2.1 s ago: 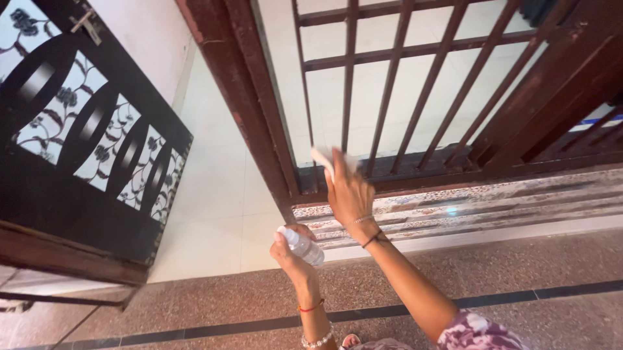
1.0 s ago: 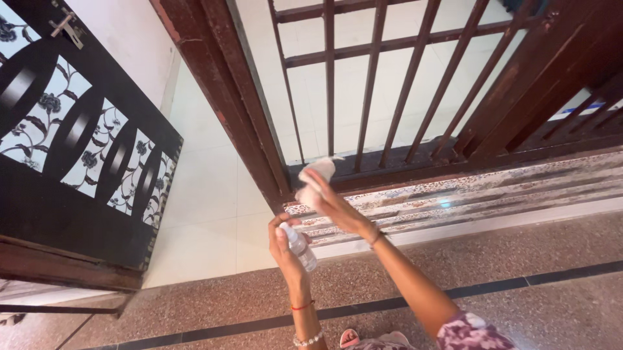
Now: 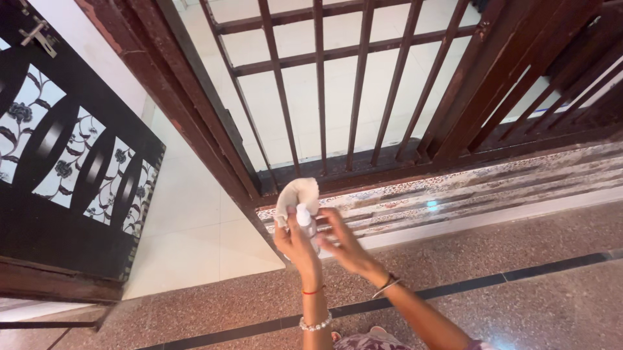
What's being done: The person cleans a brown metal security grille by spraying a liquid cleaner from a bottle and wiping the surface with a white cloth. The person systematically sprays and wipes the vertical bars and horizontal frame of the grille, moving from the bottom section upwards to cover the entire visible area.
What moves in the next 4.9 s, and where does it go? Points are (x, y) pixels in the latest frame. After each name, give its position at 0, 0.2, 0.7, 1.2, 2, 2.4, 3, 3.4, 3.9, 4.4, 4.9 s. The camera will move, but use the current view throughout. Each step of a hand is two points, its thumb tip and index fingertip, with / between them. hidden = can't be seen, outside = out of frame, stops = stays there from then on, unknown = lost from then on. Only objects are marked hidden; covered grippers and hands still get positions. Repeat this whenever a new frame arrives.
white cloth: (296, 195) (316, 191) (198, 126) (181, 93) (238, 184) (224, 160) (176, 65) (243, 192) (210, 139) (129, 114) (246, 193)
clear spray bottle with white nozzle: (307, 225) (321, 215) (362, 134) (352, 116) (345, 116) stops
left hand: (291, 213)/(292, 204) (306, 212)/(307, 202) (174, 130)/(162, 125) (170, 87)/(162, 79) (248, 178)/(210, 185) (238, 153)/(195, 155) (190, 56)/(119, 48) (251, 185)/(218, 189) (222, 127)/(169, 130) (145, 115)/(105, 95) (235, 190)/(215, 193)
right hand: (320, 240)/(316, 216) (321, 230)/(320, 211) (348, 129)/(355, 121) (338, 112)/(341, 107) (330, 112)/(338, 110) (333, 110)/(340, 108) (334, 112)/(341, 111) (329, 112)/(339, 111) stops

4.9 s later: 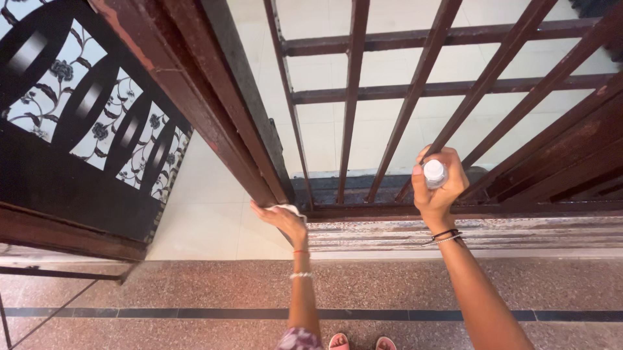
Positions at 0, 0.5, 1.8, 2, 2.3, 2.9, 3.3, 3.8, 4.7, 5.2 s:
white cloth: (285, 210) (253, 158) (233, 110) (219, 95) (270, 165) (261, 156) (254, 155) (290, 211) (237, 191) (293, 213)
left hand: (275, 208)/(252, 204) (274, 151)/(226, 152) (263, 126)/(267, 104) (267, 110)/(252, 79) (268, 179)/(279, 154) (277, 164)/(273, 137) (277, 134)/(231, 144) (293, 209)/(256, 213) (215, 170)/(228, 150) (281, 213)/(256, 215)

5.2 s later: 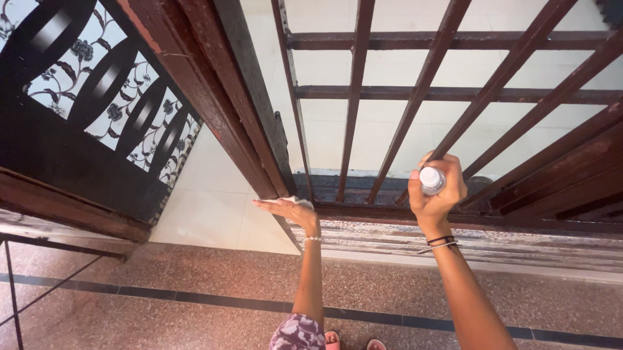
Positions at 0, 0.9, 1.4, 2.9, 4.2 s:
white cloth: (292, 202) (269, 132) (284, 179) (260, 167) (284, 187)
left hand: (280, 200)/(255, 201) (285, 144)/(284, 119) (289, 194)/(295, 172) (249, 156)/(212, 132) (291, 179)/(260, 178)

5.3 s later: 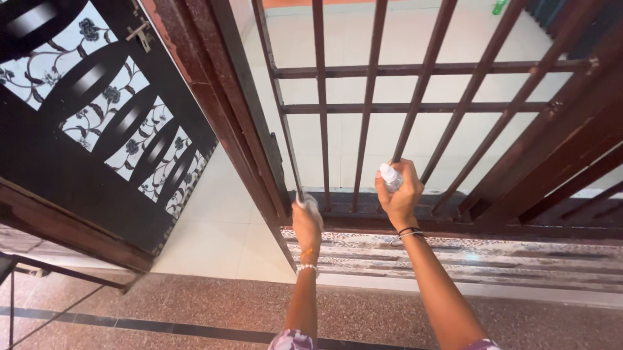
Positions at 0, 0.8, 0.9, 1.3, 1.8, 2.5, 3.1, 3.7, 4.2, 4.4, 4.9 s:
white cloth: (311, 207) (326, 173) (325, 192) (323, 195) (329, 189) (367, 129) (353, 208) (398, 161) (380, 211) (381, 210) (391, 170)
clear spray bottle with white nozzle: (391, 177) (486, 185) (507, 176) (484, 154) (486, 162) (486, 159) (485, 164) (489, 162) (487, 167) (484, 163) (481, 163)
left hand: (309, 204)/(300, 198) (319, 162)/(311, 154) (319, 179)/(312, 173) (315, 183)/(312, 175) (321, 181)/(314, 176) (354, 119)/(344, 117) (347, 206)/(339, 197) (391, 148)/(386, 143) (378, 203)/(377, 203) (378, 197)/(375, 194) (384, 157)/(371, 146)
right hand: (379, 169)/(392, 166) (470, 172)/(486, 170) (488, 165)/(517, 149) (467, 150)/(494, 129) (472, 156)/(496, 138) (472, 155)/(498, 138) (470, 158)/(495, 141) (474, 158)/(500, 140) (472, 160)/(502, 140) (469, 160)/(497, 141) (465, 162)/(514, 137)

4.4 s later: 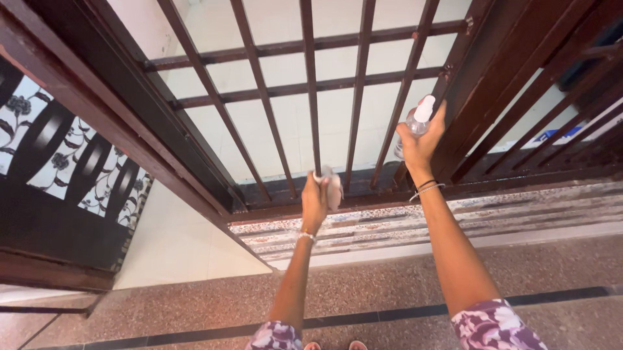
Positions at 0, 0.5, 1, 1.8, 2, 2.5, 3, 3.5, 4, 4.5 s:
white cloth: (331, 188) (330, 146) (298, 202) (302, 182) (301, 193) (250, 121) (275, 190) (188, 114) (236, 187) (321, 159)
left hand: (326, 175)/(324, 173) (319, 133)/(307, 124) (294, 205)/(291, 195) (295, 174)/(291, 169) (292, 185)/(296, 178) (234, 118)/(230, 113) (264, 183)/(261, 176) (189, 122)/(163, 110) (231, 190)/(234, 187) (325, 162)/(318, 139)
right hand: (402, 125)/(424, 102) (400, 127)/(440, 97) (401, 125)/(418, 107) (407, 126)/(426, 107) (405, 124)/(423, 108) stops

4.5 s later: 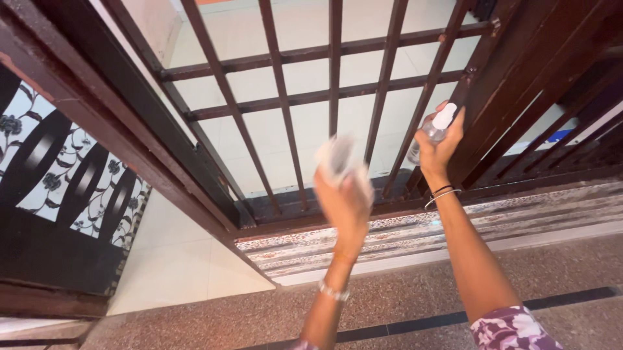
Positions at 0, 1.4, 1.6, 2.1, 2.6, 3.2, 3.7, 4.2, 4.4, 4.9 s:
white cloth: (343, 163) (396, 164) (415, 118) (408, 169) (378, 197) (371, 167) (345, 195) (351, 154) (347, 187) (289, 175)
clear spray bottle with white nozzle: (432, 131) (438, 160) (457, 192) (481, 217) (471, 188) (414, 149) (421, 148) (420, 148) (416, 150) (412, 153)
left hand: (347, 166)/(339, 144) (396, 168)/(389, 156) (416, 118)/(402, 109) (404, 162)/(395, 156) (391, 195)/(380, 185) (374, 164)/(365, 163) (349, 197)/(328, 190) (351, 147)/(346, 145) (346, 181)/(339, 179) (304, 174)/(287, 166)
right hand: (420, 129)/(439, 109) (426, 160)/(460, 108) (444, 192)/(453, 150) (471, 220)/(471, 200) (456, 192)/(456, 178) (398, 154)/(408, 138) (406, 150)/(417, 136) (405, 148)/(418, 136) (401, 150)/(414, 138) (397, 150)/(409, 144)

